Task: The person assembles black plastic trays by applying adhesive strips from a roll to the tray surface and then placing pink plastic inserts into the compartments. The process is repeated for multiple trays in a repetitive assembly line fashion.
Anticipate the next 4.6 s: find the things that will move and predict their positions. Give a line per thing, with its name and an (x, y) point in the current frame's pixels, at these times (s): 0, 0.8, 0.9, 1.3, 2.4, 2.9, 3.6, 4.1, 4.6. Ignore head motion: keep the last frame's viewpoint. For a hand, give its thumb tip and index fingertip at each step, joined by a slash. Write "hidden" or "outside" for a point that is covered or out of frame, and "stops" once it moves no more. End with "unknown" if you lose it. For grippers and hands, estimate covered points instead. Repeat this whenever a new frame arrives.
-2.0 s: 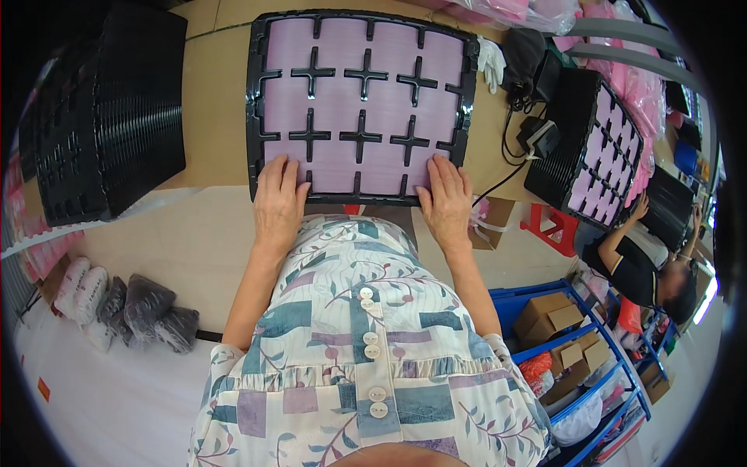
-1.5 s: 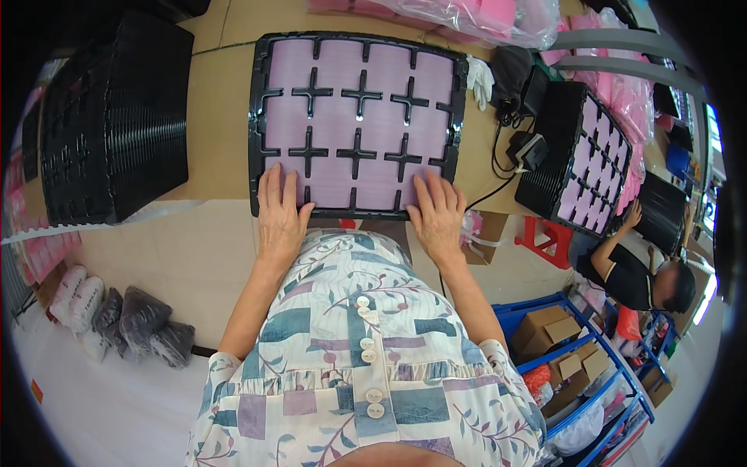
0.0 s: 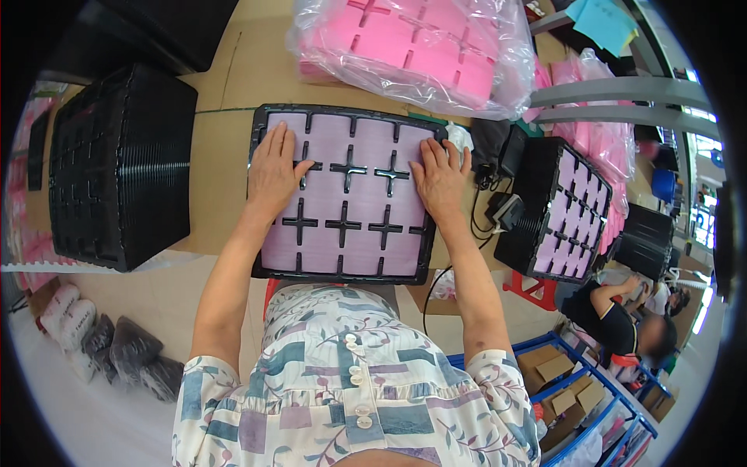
black plastic tray with pink liner: (347, 195) (347, 195) (347, 195) (347, 195) (361, 200) (534, 217) (542, 191) (562, 230) (562, 230)
black plastic tray: hidden hidden hidden hidden hidden (275, 205) (275, 205) (267, 204) (291, 181)
long white strip of adhesive tabs: (76, 269) (76, 269) (76, 269) (76, 269) (76, 269) (76, 269) (79, 220) (82, 203) (92, 287)
left hand: (307, 161)/(290, 131) (288, 152)/(285, 127) (290, 151)/(287, 127) (275, 241)/(238, 210) (242, 250)/(235, 234) (451, 228)/(445, 203) (478, 231)/(470, 186) (154, 233)/(146, 233) (193, 239)/(201, 232)
right hand: (418, 163)/(427, 144) (423, 164)/(428, 142) (421, 161)/(428, 137) (408, 266)/(414, 241) (438, 280)/(459, 261) (551, 294)/(561, 286) (572, 258)/(582, 251) (356, 244)/(350, 236) (235, 267)/(220, 239)

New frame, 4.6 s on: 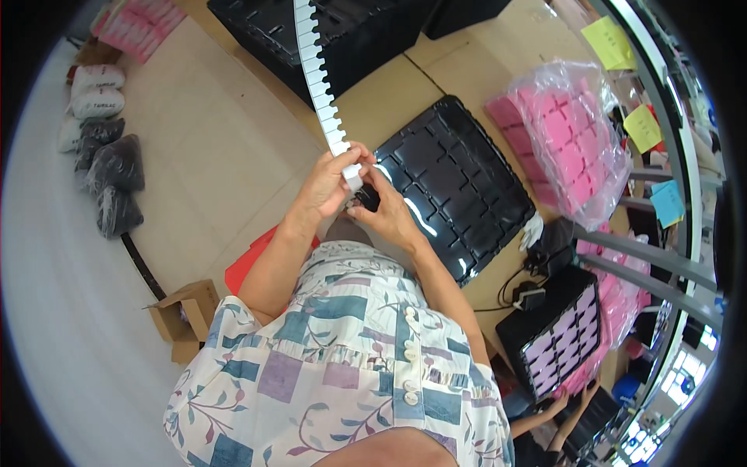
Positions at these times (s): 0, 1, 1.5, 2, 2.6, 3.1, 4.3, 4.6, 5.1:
long white strip of adhesive tabs: (316, 76) (391, 94) (398, 99) (403, 100) (287, 84) (317, 89) (365, 69) (372, 75) (374, 79)
small white adhesive tab: hidden hidden hidden (389, 185) (383, 191) (374, 189) (380, 198) hidden hidden
left hand: (358, 151)/(364, 152) (374, 187)/(382, 175) (384, 172)/(381, 176) (394, 180)/(394, 183) (314, 159)/(312, 157) (331, 161)/(331, 157) (368, 156)/(367, 153) (371, 158)/(371, 154) (372, 161)/(373, 157)
right hand: (358, 203)/(367, 171) (380, 193)/(373, 189) (393, 186)/(395, 178) (396, 189)/(396, 191) (389, 188)/(391, 189) (376, 187)/(384, 185) (385, 199)/(390, 196) (378, 205)/(382, 202) (377, 211)/(382, 208)

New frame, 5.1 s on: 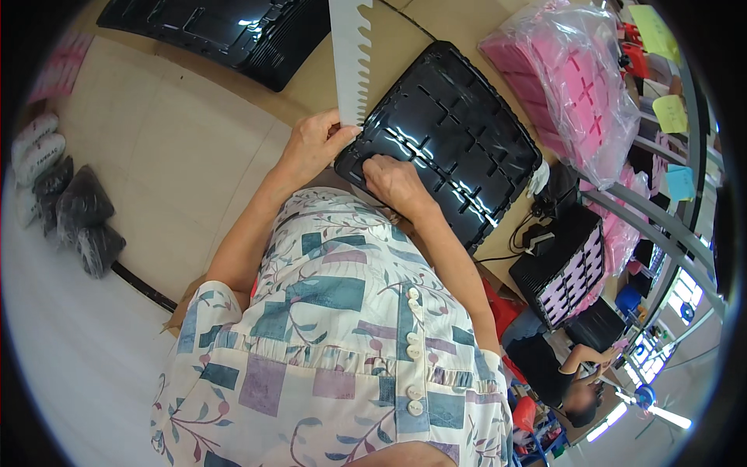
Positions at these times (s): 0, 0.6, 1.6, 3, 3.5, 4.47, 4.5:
long white strip of adhesive tabs: (350, 58) (378, 63) (292, 49) (319, 35) (425, 41) outside outside
left hand: (355, 131)/(354, 125) (373, 144)/(380, 132) (375, 131)/(378, 139) (376, 132)/(380, 128) (408, 122)/(411, 110) (432, 64)/(433, 61) (431, 65)/(433, 62)
right hand: (369, 178)/(374, 174) (407, 159)/(399, 147) (396, 157)/(399, 158) (442, 118)/(445, 110) (381, 147)/(378, 160) (420, 91)/(423, 101) (419, 91)/(423, 101)

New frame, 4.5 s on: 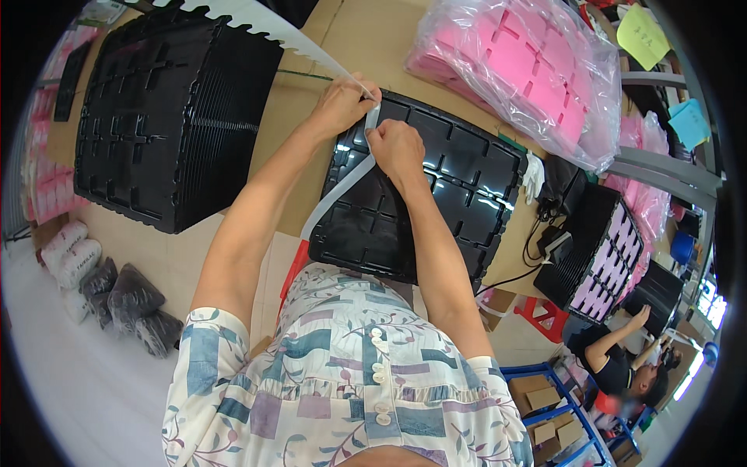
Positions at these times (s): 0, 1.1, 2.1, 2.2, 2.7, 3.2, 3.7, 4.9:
long white strip of adhesive tabs: (286, 33) (305, 46) (204, 80) (217, 70) (167, 166) (228, 114) (207, 117) (222, 142)
small white adhesive tab: hidden hidden hidden hidden hidden (348, 201) (359, 204) (498, 154)
left hand: (373, 102)/(373, 99) (375, 111)/(371, 105) (355, 145)/(353, 141) (352, 160)/(352, 157) (329, 239)/(334, 230) (342, 189)/(342, 183) (355, 181)/(354, 177) (390, 195)/(388, 200)
right hand: (370, 131)/(380, 138) (382, 158)/(371, 129) (377, 156)/(379, 134) (368, 174)/(373, 154) (342, 239)/(335, 259) (358, 193)/(358, 196) (366, 215)/(372, 219) (504, 152)/(507, 151)

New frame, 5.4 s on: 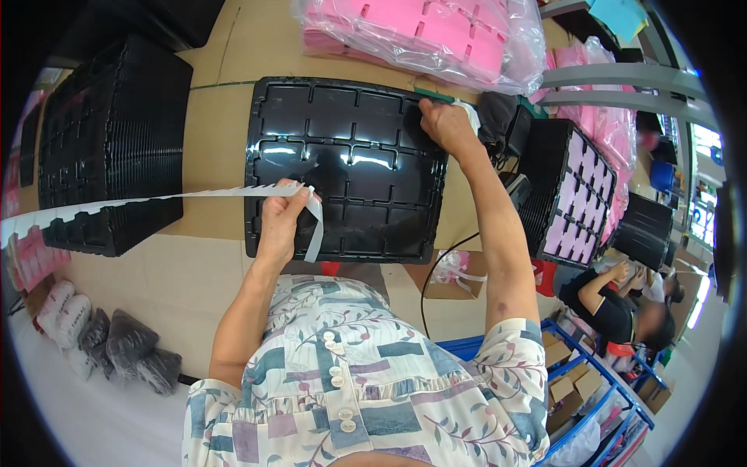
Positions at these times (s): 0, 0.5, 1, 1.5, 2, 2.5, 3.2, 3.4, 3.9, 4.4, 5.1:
long white strip of adhesive tabs: (152, 198) (155, 189) (161, 187) (173, 180) (153, 142) (172, 167) (171, 219) (177, 202) (187, 183) (159, 162) (84, 214)
small white adhesive tab: hidden hidden hidden hidden (322, 194) (399, 210) (402, 229) (399, 229) hidden hidden (403, 225)
left hand: (306, 189)/(312, 196) (304, 187)/(307, 193) (308, 189)/(308, 190) (324, 204)/(327, 200) (319, 200)/(320, 202) (312, 209)/(315, 211) (325, 218)/(324, 217) (329, 215)/(329, 213) (328, 209)/(329, 208) (265, 215)/(268, 212) (278, 283)/(272, 274)
right hand: (424, 118)/(429, 112) (423, 130)/(426, 126) (474, 115)/(472, 120) (383, 181)/(371, 179) (334, 199)/(334, 193) (409, 212)/(407, 212) (409, 230)/(415, 228) (409, 230)/(413, 229) (415, 230)/(422, 231) (425, 234)/(424, 235) (475, 261)/(477, 256)

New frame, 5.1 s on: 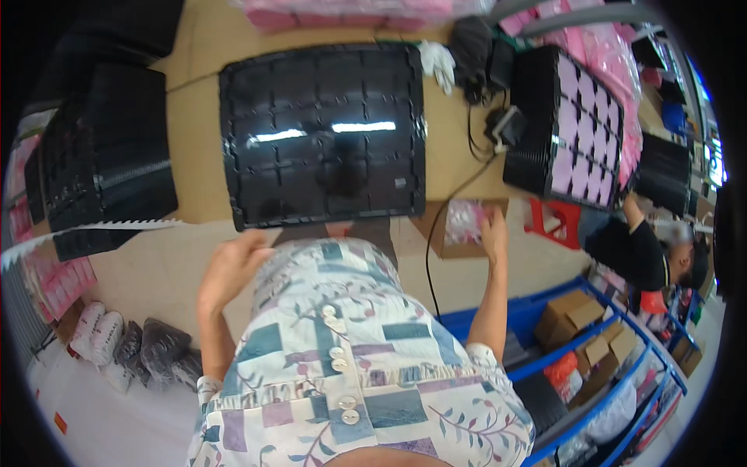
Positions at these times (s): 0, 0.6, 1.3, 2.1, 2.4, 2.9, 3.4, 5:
pink slotted insert sheet: hidden outside outside outside (315, 52) (327, 132) (323, 131) (320, 131)
left hand: (265, 251)/(261, 244) outside outside (229, 64)/(244, 51) (233, 140)/(236, 129) (273, 192)/(270, 180) (262, 199)/(249, 181) (260, 199)/(255, 188)
right hand: (484, 215)/(488, 210) (476, 198)/(474, 193) outside (360, 53)/(338, 46) (466, 107)/(411, 79) (413, 178)/(409, 177) (412, 182)/(425, 180) (412, 186)/(416, 183)

